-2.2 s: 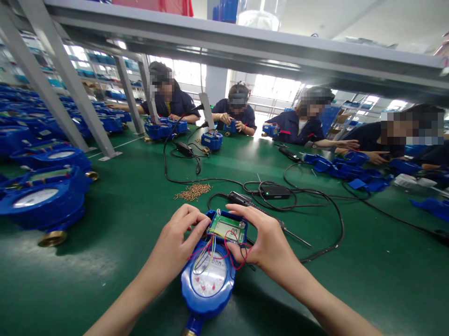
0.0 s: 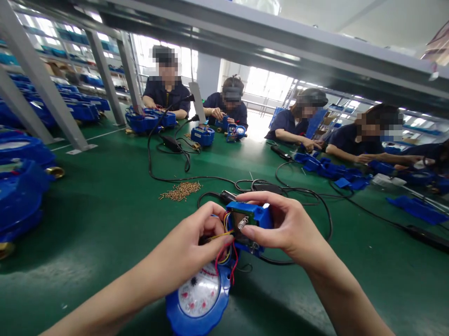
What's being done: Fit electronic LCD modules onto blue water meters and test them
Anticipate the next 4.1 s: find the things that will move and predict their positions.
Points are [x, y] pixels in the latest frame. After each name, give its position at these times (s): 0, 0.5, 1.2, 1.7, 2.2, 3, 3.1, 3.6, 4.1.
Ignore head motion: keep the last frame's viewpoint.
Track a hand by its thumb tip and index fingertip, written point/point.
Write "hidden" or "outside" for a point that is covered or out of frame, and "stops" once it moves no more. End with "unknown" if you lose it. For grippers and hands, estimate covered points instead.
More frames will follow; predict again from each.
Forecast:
left hand: [234, 236]/[229, 229] [230, 242]/[234, 231] [218, 208]/[220, 209] [227, 209]/[222, 220] [224, 211]/[219, 225] [225, 214]/[219, 227] [224, 213]/[219, 227] [222, 212]/[245, 211] [223, 217]/[215, 222]
right hand: [237, 231]/[235, 200] [242, 224]/[239, 197] [241, 219]/[239, 190] [237, 215]/[234, 199] [238, 213]/[234, 202] [240, 219]/[232, 205] [240, 217]/[231, 206] [242, 224]/[231, 209] [237, 220]/[236, 200]

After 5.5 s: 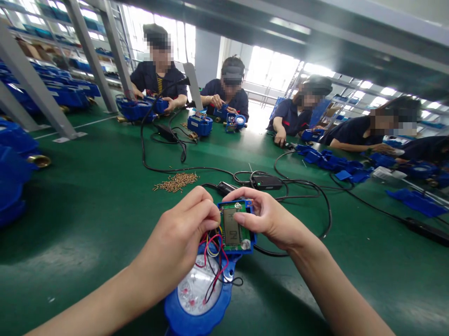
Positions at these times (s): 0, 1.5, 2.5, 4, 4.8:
left hand: [211, 212]/[215, 232] [214, 217]/[207, 232] [214, 217]/[211, 233] [219, 219]/[211, 236] [218, 220]/[210, 238]
right hand: [227, 217]/[224, 203] [228, 216]/[226, 200] [217, 238]/[210, 209] [219, 236]/[219, 209] [221, 234]/[217, 209]

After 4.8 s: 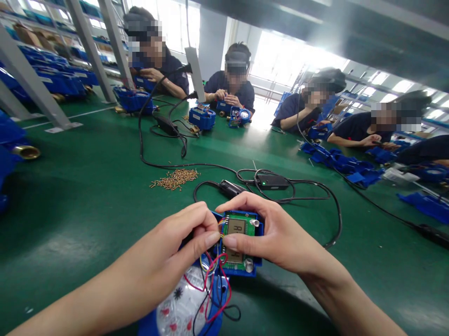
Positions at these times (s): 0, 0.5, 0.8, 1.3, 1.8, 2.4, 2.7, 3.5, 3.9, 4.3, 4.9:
LCD module in blue casing with wires: [241, 243] [241, 243] [242, 244] [234, 225] [232, 224] [218, 214] [217, 220] [221, 221] [222, 220] [210, 213] [206, 219]
left hand: [219, 229]/[210, 250] [222, 229]/[210, 249] [220, 231]/[210, 250] [227, 230]/[240, 181] [222, 234]/[238, 198] [218, 233]/[217, 193] [218, 239]/[217, 195] [223, 241]/[221, 198] [222, 238]/[222, 196] [212, 226]/[205, 188] [207, 231]/[200, 193]
right hand: [223, 248]/[219, 216] [223, 251]/[221, 218] [225, 251]/[223, 219] [222, 247]/[216, 188] [231, 241]/[193, 159] [236, 247]/[221, 235] [225, 251]/[216, 237] [226, 244]/[218, 241] [225, 246]/[218, 241] [260, 228]/[249, 217] [244, 220]/[249, 243]

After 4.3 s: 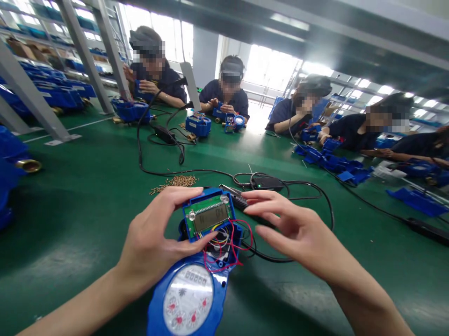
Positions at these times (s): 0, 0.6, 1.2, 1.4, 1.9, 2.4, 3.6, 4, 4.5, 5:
LCD module in blue casing with wires: [208, 215] [205, 220] stops
left hand: [211, 227]/[203, 192] [207, 232]/[199, 197] [208, 234]/[202, 199] [209, 235]/[202, 197] [207, 235]/[201, 199] [209, 233]/[204, 197] [210, 236]/[200, 198] [208, 234]/[197, 196] [208, 234]/[197, 198] [208, 233]/[198, 200]
right hand: [253, 226]/[243, 217] [239, 219]/[244, 239] [238, 222]/[248, 242] [242, 228]/[249, 244] [236, 217]/[242, 230] [235, 215]/[245, 229] [235, 215]/[239, 227] [236, 213]/[241, 226] [235, 216]/[238, 222] [236, 212]/[242, 222]

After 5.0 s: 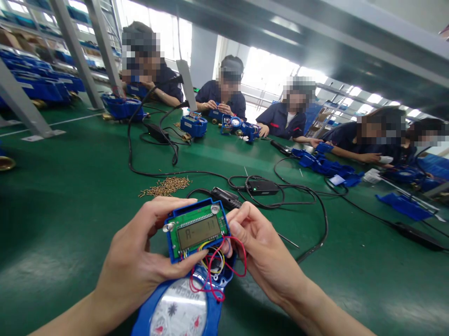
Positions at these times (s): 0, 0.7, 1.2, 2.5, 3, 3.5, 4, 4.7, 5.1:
LCD module in blue casing with wires: [197, 231] [196, 232] [197, 235] [201, 227] [200, 221] [180, 231] [179, 251] [193, 234] [194, 239]
blue water meter with white dial: [180, 305] [180, 305] [180, 305] [180, 305] [178, 309] [177, 326] [175, 322] [184, 305] [186, 319]
left hand: [200, 242]/[190, 206] [200, 242]/[189, 203] [203, 248]/[191, 207] [206, 243]/[195, 209] [206, 235]/[191, 207] [189, 247]/[170, 216] [182, 273]/[181, 223] [196, 245]/[190, 225] [200, 254]/[191, 227]
right hand: [230, 221]/[236, 230] [228, 230]/[225, 227] [215, 254]/[230, 230] [219, 241]/[228, 239] [217, 249]/[224, 236] [203, 242]/[206, 249] [201, 272]/[220, 271] [217, 241]/[223, 239] [200, 285]/[220, 241]

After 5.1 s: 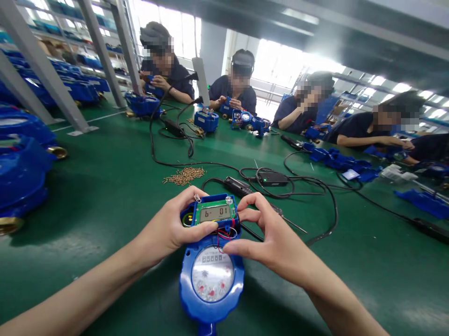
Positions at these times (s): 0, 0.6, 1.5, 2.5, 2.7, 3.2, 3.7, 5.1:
left hand: [222, 222]/[212, 204] [219, 221]/[208, 202] [214, 223]/[203, 205] [220, 232]/[212, 206] stops
right hand: [224, 241]/[238, 213] [220, 244]/[231, 227] [224, 218]/[228, 224] [238, 240]/[230, 231] [238, 237]/[237, 212] [238, 228]/[237, 215] [237, 215]/[241, 218] [238, 225]/[235, 219]

